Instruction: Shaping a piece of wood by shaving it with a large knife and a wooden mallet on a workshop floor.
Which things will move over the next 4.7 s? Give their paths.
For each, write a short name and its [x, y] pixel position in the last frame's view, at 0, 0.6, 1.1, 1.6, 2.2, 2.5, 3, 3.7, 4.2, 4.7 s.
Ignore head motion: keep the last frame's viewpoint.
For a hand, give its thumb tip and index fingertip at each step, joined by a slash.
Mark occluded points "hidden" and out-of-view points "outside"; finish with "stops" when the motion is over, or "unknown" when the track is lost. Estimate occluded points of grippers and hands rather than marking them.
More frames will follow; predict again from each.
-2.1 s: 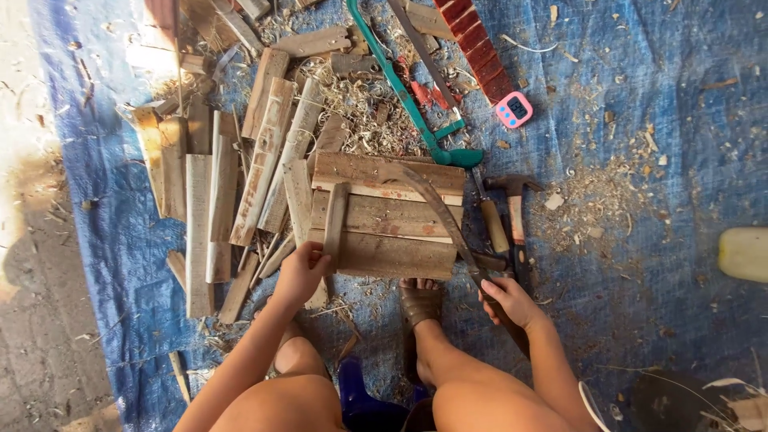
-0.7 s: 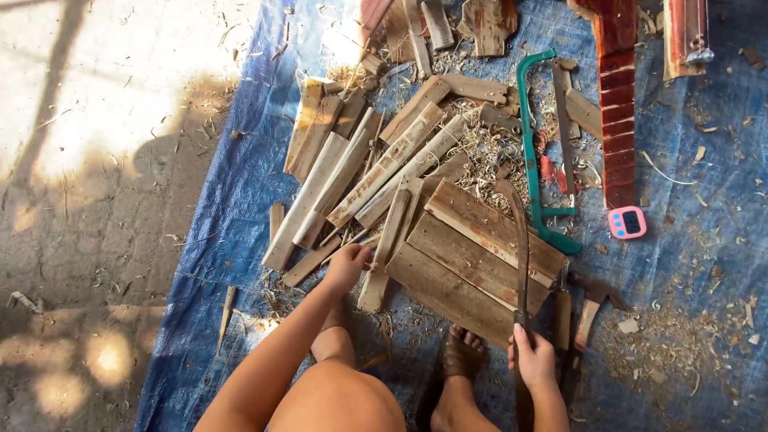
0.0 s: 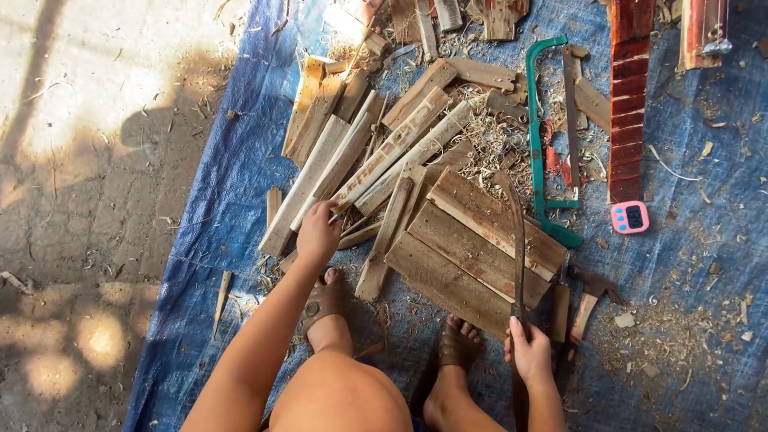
long wooden slat with brown markings: [390, 151] [396, 148] [390, 154] [362, 161] [345, 165] [357, 159] [342, 152] [345, 144] [439, 206] [480, 244]
left hand: [339, 226]/[332, 206] [342, 222]/[339, 194] [348, 219]/[335, 189] [338, 219]/[348, 221] [297, 211]/[314, 215] [307, 194]/[320, 208] [276, 174]/[286, 183] [279, 165]/[277, 172] [357, 200]/[347, 212] [429, 229]/[415, 203]

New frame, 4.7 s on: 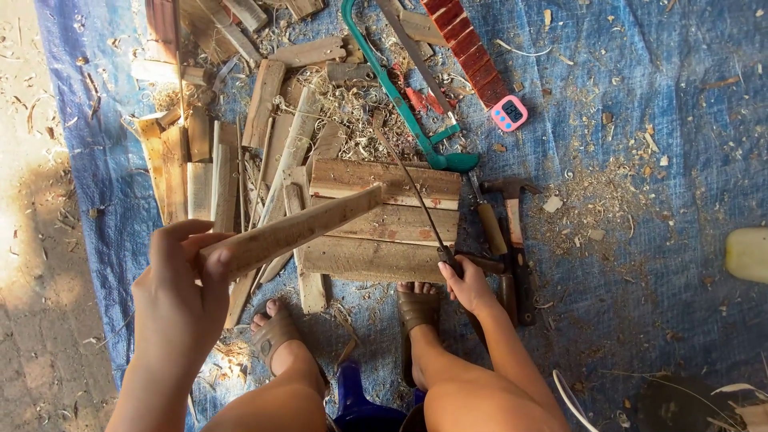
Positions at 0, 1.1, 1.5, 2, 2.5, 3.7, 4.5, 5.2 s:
large curved knife: [437, 235] [436, 232] [436, 232] [437, 230] [437, 232] [439, 230] [369, 276] [386, 246]
long wooden slat with brown markings: [300, 227] [313, 221] [311, 222] [307, 220] [312, 221] [308, 189] [312, 282] [315, 245]
left hand: [229, 243]/[200, 227] [241, 240]/[241, 236] [236, 222]/[225, 242] [220, 221]/[207, 224] [228, 238]/[227, 235] [132, 176]/[168, 170] [291, 261]/[299, 274] [274, 246]/[242, 207]
right hand: [441, 265]/[443, 274] [441, 263]/[443, 272] [441, 263]/[443, 272] [440, 262]/[443, 271] [441, 260]/[445, 280] [442, 260]/[445, 275] [397, 312]/[399, 317] [406, 276]/[412, 281]

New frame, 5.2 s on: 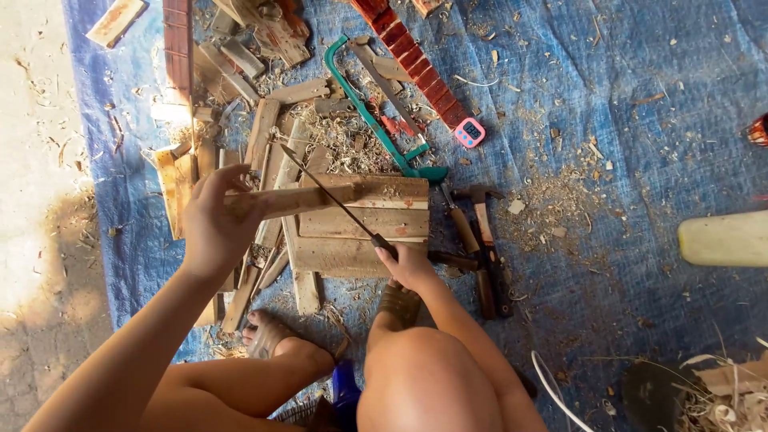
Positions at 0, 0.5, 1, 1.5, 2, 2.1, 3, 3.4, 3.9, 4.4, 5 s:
large curved knife: [364, 228] [394, 224] [392, 226] [386, 230] [390, 223] [386, 225] [387, 220] [388, 219] [383, 221] [375, 227] [397, 219]
left hand: [266, 200]/[242, 166] [247, 224]/[238, 213] [247, 215]/[230, 215] [249, 222]/[242, 211] [235, 239]/[247, 207] [233, 236]/[241, 213] [244, 239]/[240, 241] stops
right hand: [380, 251]/[388, 262] [405, 245]/[413, 257] [405, 249]/[413, 258] [400, 253]/[410, 263] [402, 246]/[409, 258] [398, 248]/[409, 261] [396, 241]/[403, 255] [398, 240]/[408, 252] [392, 242]/[402, 261] [391, 250]/[404, 263] [405, 240]/[414, 253]

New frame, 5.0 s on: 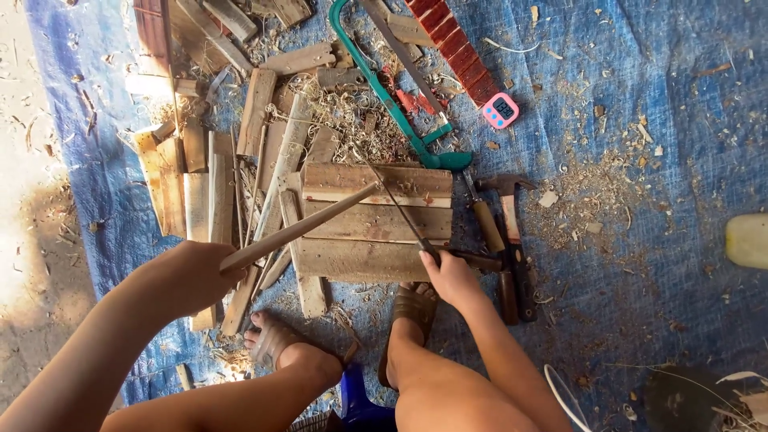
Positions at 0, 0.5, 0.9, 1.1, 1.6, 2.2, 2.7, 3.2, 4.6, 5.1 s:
large curved knife: [413, 228] [413, 233] [416, 232] [403, 239] [402, 242] [404, 236] [397, 233] [395, 235] [391, 241] [366, 238]
long wooden slat with brown markings: [300, 227] [281, 227] [283, 231] [287, 225] [301, 233] [311, 234] [310, 230] [304, 233] [314, 219] [306, 213]
left hand: [243, 278]/[236, 283] [226, 269]/[216, 237] [226, 267]/[222, 227] [244, 254]/[238, 234] [272, 270]/[255, 264] [284, 276]/[277, 253] [284, 270]/[264, 254] [285, 263]/[254, 259] [279, 247]/[241, 264] [246, 225]/[233, 243]
right hand: [424, 256]/[431, 265] [423, 259]/[430, 267] [426, 259]/[434, 270] [416, 271]/[425, 283] [417, 269]/[422, 290] [416, 262]/[426, 278] [407, 259]/[416, 279] [406, 264]/[413, 282] [404, 271]/[412, 287] [388, 267]/[394, 278]

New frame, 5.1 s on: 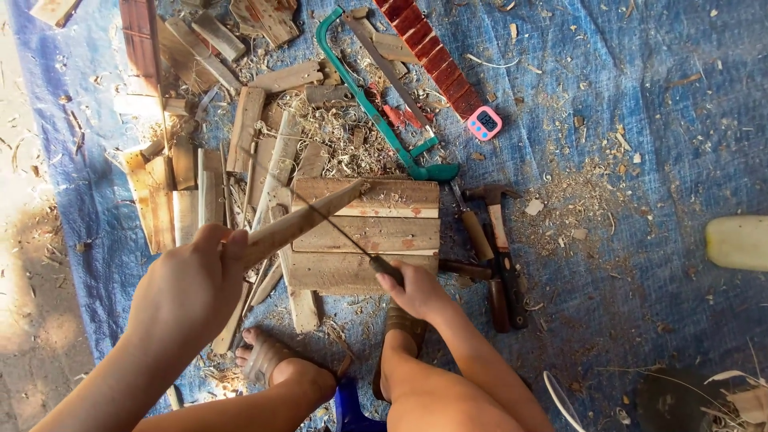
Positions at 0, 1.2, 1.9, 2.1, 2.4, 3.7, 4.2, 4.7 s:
large curved knife: [359, 247] [372, 251] [368, 252] [355, 259] [380, 246] [352, 272] [367, 267] [380, 259]
long wooden slat with brown markings: [296, 222] [285, 222] [284, 224] [285, 225] [286, 227] [289, 228] [307, 227] [318, 230]
left hand: [237, 235]/[224, 254] [234, 235]/[227, 254] [239, 240]/[236, 259] [241, 239]/[231, 266] [243, 243]/[235, 267] [233, 251]/[231, 259] [262, 270]/[239, 262] [239, 283]/[248, 247]
right hand: [381, 276]/[388, 286] [382, 281]/[397, 298] [377, 286]/[390, 301] [374, 295]/[388, 302] [387, 278]/[400, 292] [374, 308]/[380, 320] [391, 295]/[388, 314] [395, 287]/[398, 304]

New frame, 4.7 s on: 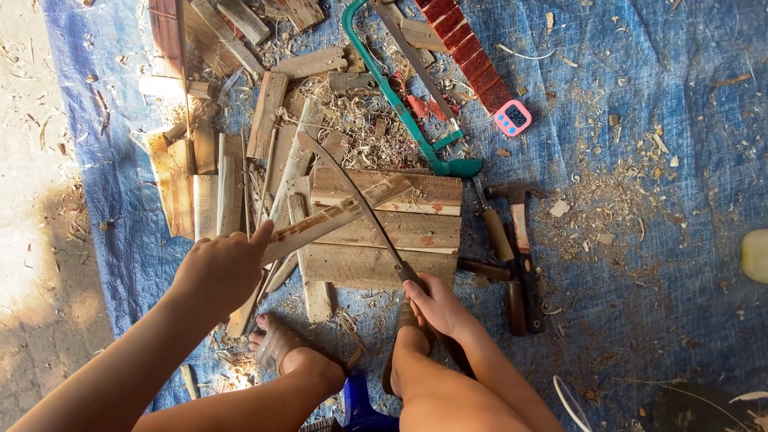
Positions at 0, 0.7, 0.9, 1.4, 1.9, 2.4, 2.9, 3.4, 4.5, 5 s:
large curved knife: [392, 251] [378, 258] [374, 264] [377, 260] [389, 247] [401, 235] [399, 214] [414, 234] [397, 212] [415, 235]
long wooden slat with brown markings: [331, 218] [338, 239] [340, 241] [353, 232] [360, 212] [382, 189] [375, 194] [374, 194] [371, 181] [374, 188]
left hand: [250, 268]/[260, 232] [301, 301]/[269, 303] [306, 302]/[275, 307] [317, 292]/[287, 294] [319, 264]/[292, 252] [352, 235]/[334, 207] [372, 241]/[351, 203] [375, 234]/[349, 200] [383, 247]/[350, 198] [383, 241]/[352, 199]
right hand: [406, 281]/[408, 298] [400, 281]/[412, 285] [398, 285]/[409, 289] [397, 282]/[403, 298] [409, 273]/[412, 289] [418, 257]/[422, 279] [417, 237]/[424, 257] [427, 255]/[438, 276] [411, 233]/[425, 250] [427, 258]/[438, 280]

